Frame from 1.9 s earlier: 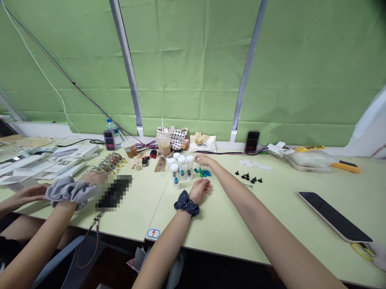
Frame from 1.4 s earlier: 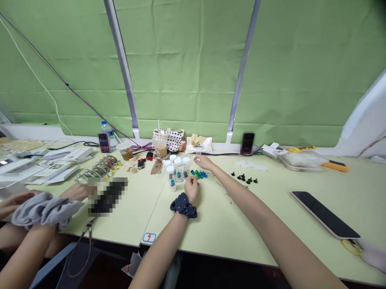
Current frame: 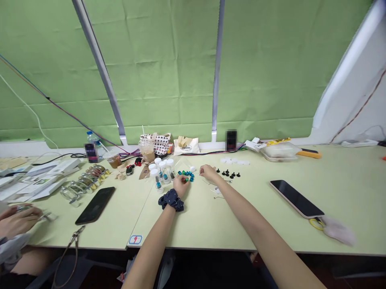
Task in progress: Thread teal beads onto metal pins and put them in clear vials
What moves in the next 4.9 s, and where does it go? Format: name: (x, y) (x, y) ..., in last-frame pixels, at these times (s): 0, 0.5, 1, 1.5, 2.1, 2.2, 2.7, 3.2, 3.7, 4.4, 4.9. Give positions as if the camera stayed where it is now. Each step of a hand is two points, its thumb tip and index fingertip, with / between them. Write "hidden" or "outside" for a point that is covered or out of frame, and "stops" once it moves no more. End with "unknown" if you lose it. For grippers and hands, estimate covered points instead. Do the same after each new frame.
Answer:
green bead: (186, 180) (190, 181) (192, 185) (192, 184) (191, 186) (191, 186) (191, 186) (192, 186) (192, 185) (192, 185) (194, 188)
thin metal pin: hidden (203, 173) (203, 171) (200, 179) (194, 177) (194, 178) (193, 179) (194, 179) (194, 178) (191, 181) (191, 182)
left hand: (189, 181)/(188, 180) (195, 183)/(192, 182) (197, 187)/(194, 184) (197, 187)/(194, 184) (197, 188)/(192, 186) (197, 188)/(191, 186) (198, 189)/(192, 187) (198, 189)/(193, 187) (197, 190)/(192, 187) (197, 188)/(194, 185) (195, 184)/(195, 185)
right hand: (201, 175)/(201, 175) (203, 171)/(203, 172) (204, 168)/(204, 169) (199, 178)/(200, 180) (196, 175)/(197, 175) (195, 176)/(195, 177) (195, 177)/(195, 178) (196, 176)/(195, 177) (196, 176)/(196, 177) (192, 181)/(190, 183) (190, 182)/(188, 183)

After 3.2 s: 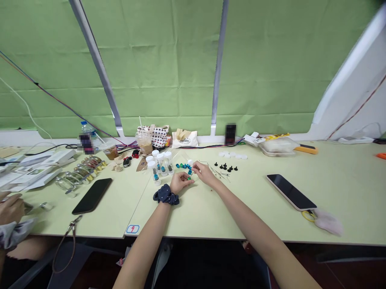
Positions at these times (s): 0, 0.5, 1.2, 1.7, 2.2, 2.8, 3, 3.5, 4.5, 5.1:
thin metal pin: (191, 172) (191, 171) (188, 173) (188, 175) (210, 174) hidden hidden hidden hidden hidden
left hand: (195, 182)/(190, 179) (194, 182)/(189, 180) (194, 181)/(191, 178) (192, 177)/(192, 178) stops
right hand: (193, 169)/(193, 170) (194, 169)/(193, 170) (189, 173)/(188, 176) (187, 174)/(185, 175) (211, 173)/(211, 173) (200, 176)/(200, 174) (201, 171)/(200, 168) (218, 168)/(215, 169) (219, 182)/(214, 182) (218, 182)/(213, 183)

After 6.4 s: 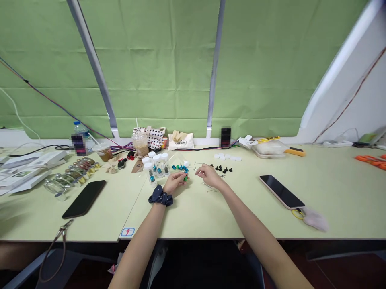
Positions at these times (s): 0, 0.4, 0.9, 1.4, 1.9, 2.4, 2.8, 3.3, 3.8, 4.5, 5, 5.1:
right hand: (199, 174)/(196, 176) (191, 174)/(187, 174) (190, 176)/(187, 176) stops

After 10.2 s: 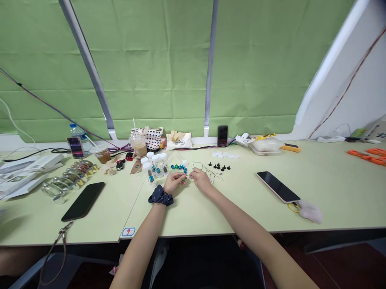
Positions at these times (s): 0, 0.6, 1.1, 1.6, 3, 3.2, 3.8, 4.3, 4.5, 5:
bent metal pin: (190, 177) (191, 182) (194, 195) stops
small black stand: (229, 168) (229, 168) (226, 167) (213, 166) (197, 176) (195, 174) (190, 175) stops
right hand: (192, 176)/(189, 179) (192, 183)/(192, 185) (222, 166)/(225, 165) (213, 164)/(214, 165) (200, 177)/(197, 179) (197, 175)/(194, 176) (189, 178)/(190, 176) (190, 175)/(192, 174) (189, 178)/(192, 174) (191, 171)/(192, 174)

